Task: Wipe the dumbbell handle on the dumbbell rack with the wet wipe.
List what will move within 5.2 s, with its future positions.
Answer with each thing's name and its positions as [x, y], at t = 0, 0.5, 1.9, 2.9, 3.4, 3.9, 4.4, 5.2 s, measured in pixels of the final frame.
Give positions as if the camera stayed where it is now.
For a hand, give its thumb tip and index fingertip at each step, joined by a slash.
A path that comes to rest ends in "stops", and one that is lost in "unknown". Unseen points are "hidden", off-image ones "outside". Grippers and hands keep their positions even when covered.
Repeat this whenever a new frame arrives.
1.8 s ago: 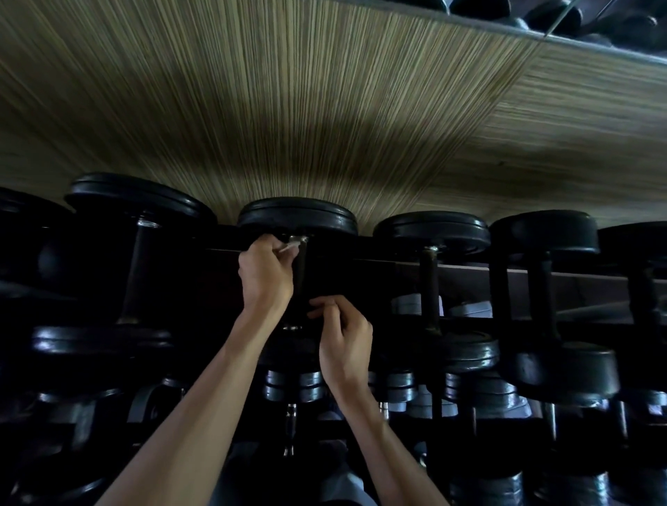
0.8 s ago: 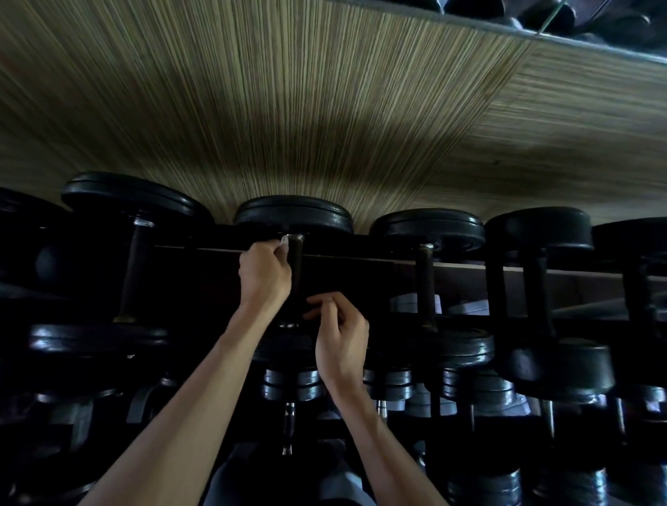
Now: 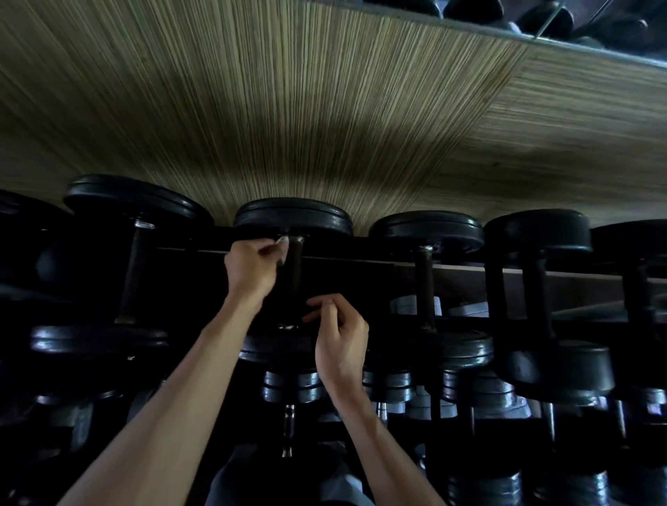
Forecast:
white wet wipe: [282, 244] [283, 260] [276, 276] [282, 309] [280, 309] [261, 318] [230, 322] [140, 301]
left hand: [286, 235]/[284, 261] [283, 253]/[285, 273] [276, 270]/[273, 272] [287, 301]/[276, 304] [285, 299]/[273, 303] [263, 328]/[265, 317] [219, 320]/[219, 312] [73, 301]/[99, 295]
right hand: [330, 305]/[307, 306] [329, 305]/[307, 306] [329, 304]/[307, 306] [330, 306]/[308, 305] [327, 306]/[306, 306] [270, 319]/[279, 316] [235, 319]/[234, 312] [139, 292]/[142, 308]

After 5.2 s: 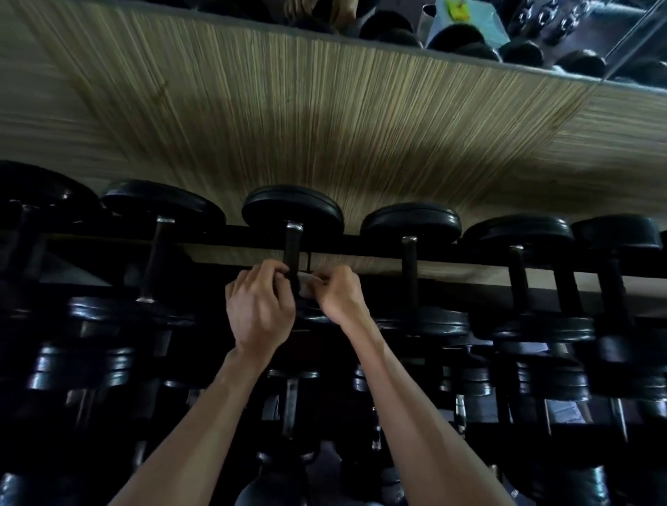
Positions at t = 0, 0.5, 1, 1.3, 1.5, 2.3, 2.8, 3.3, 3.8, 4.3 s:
white wet wipe: [306, 284] [296, 286] [298, 285] [299, 283] [300, 278] [297, 265] [296, 238] [290, 233] [293, 245] [297, 265]
left hand: [278, 277]/[286, 275] [260, 275]/[275, 275] [266, 271]/[275, 270] [259, 274]/[276, 274] stops
right hand: [307, 276]/[308, 290] [296, 270]/[298, 291] [293, 277]/[295, 294] [295, 279]/[292, 293] [303, 277]/[291, 281] [301, 258]/[290, 271] [304, 237]/[293, 252] [302, 243]/[288, 251] [301, 242]/[294, 260] [302, 257]/[295, 278]

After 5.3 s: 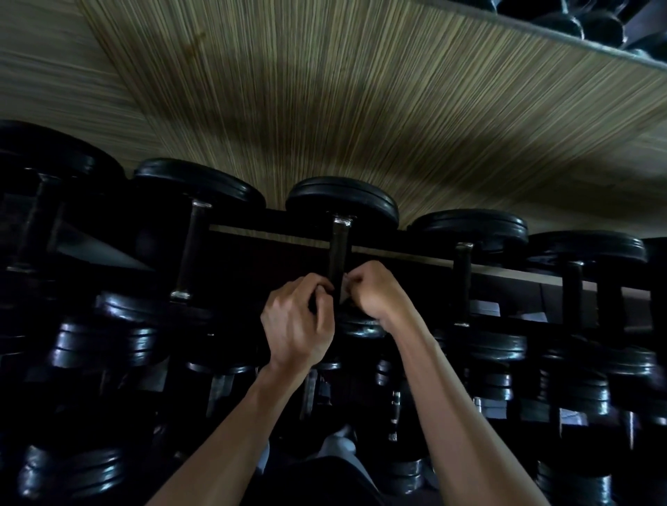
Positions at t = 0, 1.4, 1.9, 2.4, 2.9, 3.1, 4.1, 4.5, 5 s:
white wet wipe: [345, 287] [326, 225] [324, 232] [330, 228] [331, 236] [331, 242] [327, 271] [330, 271] [324, 285]
left hand: [317, 287]/[330, 292] [328, 223]/[338, 233] [325, 234]/[335, 245] [329, 230]/[332, 236] [332, 234]/[334, 248] [330, 242]/[334, 263] [330, 263]/[331, 287] [334, 262]/[338, 283] [328, 276]/[326, 306]
right hand: [346, 286]/[339, 303] [369, 278]/[352, 276] [372, 279]/[355, 279] stops

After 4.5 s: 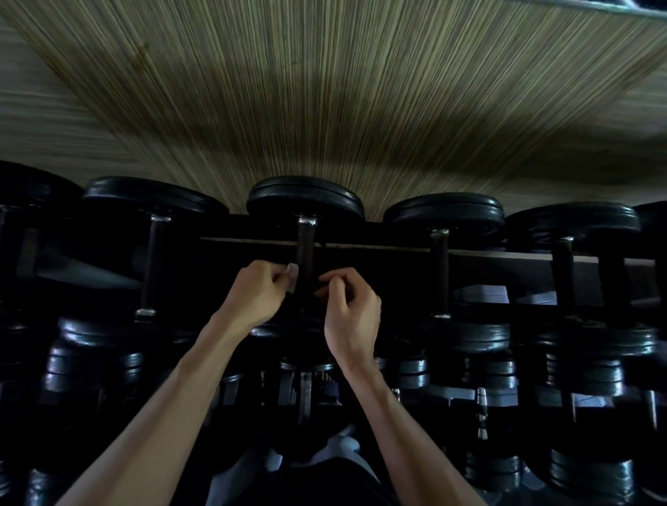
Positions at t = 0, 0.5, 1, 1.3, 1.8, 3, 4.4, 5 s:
white wet wipe: [293, 274] [290, 289] [290, 288] [293, 290] [208, 286] [163, 283] [169, 258] [164, 253]
left hand: [297, 264]/[302, 286] [294, 279]/[291, 311] [293, 281]/[293, 306] [290, 282]/[296, 299] [159, 291]/[167, 285] [73, 291]/[107, 282] [73, 291]/[111, 289] [73, 292]/[110, 290]
right hand: [339, 281]/[321, 282] [339, 283]/[321, 283] [338, 281]/[320, 282] [316, 281]/[307, 267] [214, 278]/[215, 277] [157, 279]/[146, 290] [166, 247]/[157, 271] [165, 240]/[164, 272]

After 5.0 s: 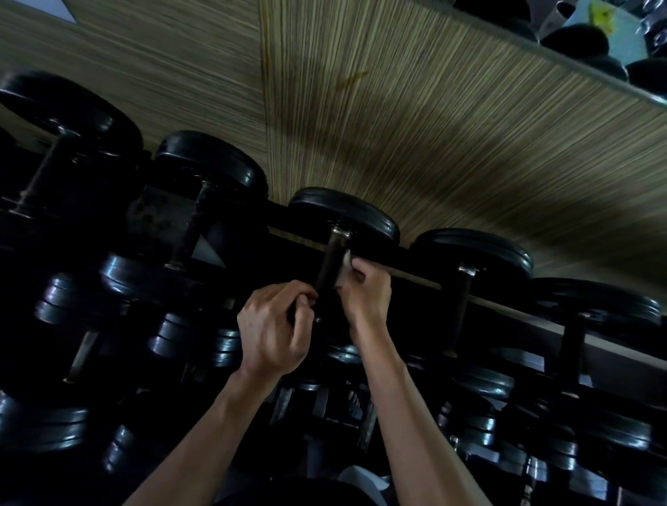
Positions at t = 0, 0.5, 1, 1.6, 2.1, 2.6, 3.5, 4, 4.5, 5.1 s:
white wet wipe: [345, 267] [347, 253] [334, 293] [325, 288] [326, 242] [325, 244] [318, 261] [310, 283] [320, 301] [317, 299]
left hand: [300, 292]/[315, 295] [299, 293]/[316, 294] [298, 293]/[314, 295] [319, 279]/[320, 275] [324, 243]/[328, 239] [317, 243]/[330, 248] [317, 258]/[328, 269] [312, 283]/[313, 296] [324, 296]/[326, 310] [301, 284]/[309, 276]
right hand: [346, 254]/[343, 285] [343, 246]/[335, 268] [335, 286]/[326, 308] [353, 299]/[348, 295] [357, 307]/[336, 308] [358, 309]/[335, 310] [359, 312]/[334, 310] [359, 313]/[334, 311] [335, 305]/[332, 284] [325, 300]/[318, 278]

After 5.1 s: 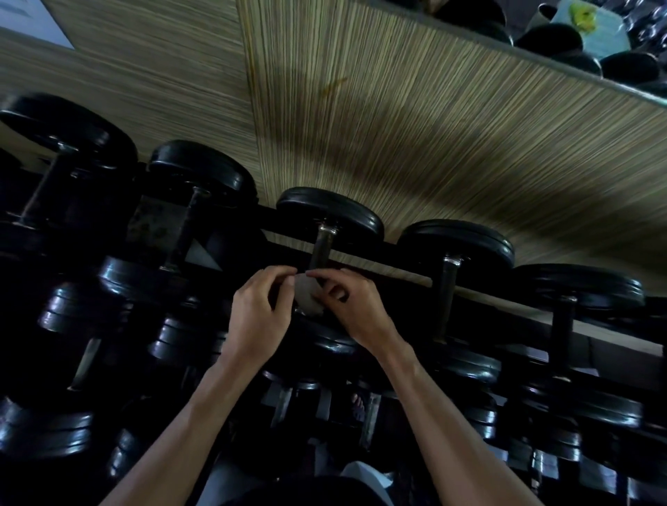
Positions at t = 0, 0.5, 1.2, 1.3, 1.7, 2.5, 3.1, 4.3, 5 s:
white wet wipe: [306, 293] [302, 294] [308, 272] [308, 270] [304, 284] [318, 252] [301, 281] [167, 265] [177, 243]
left hand: [289, 278]/[296, 270] [274, 281]/[298, 281] [265, 283]/[288, 281] [265, 283]/[288, 282] [264, 283]/[289, 284] [265, 283]/[291, 285] [299, 276]/[306, 280] [127, 265]/[134, 249] [109, 246]/[146, 245]
right hand: [314, 294]/[306, 273] [313, 298]/[293, 280] [328, 287]/[306, 258] [326, 286]/[306, 257] [315, 296]/[299, 272] [327, 260]/[312, 229] [311, 291]/[297, 266] [174, 270]/[172, 238] [182, 249]/[177, 228]

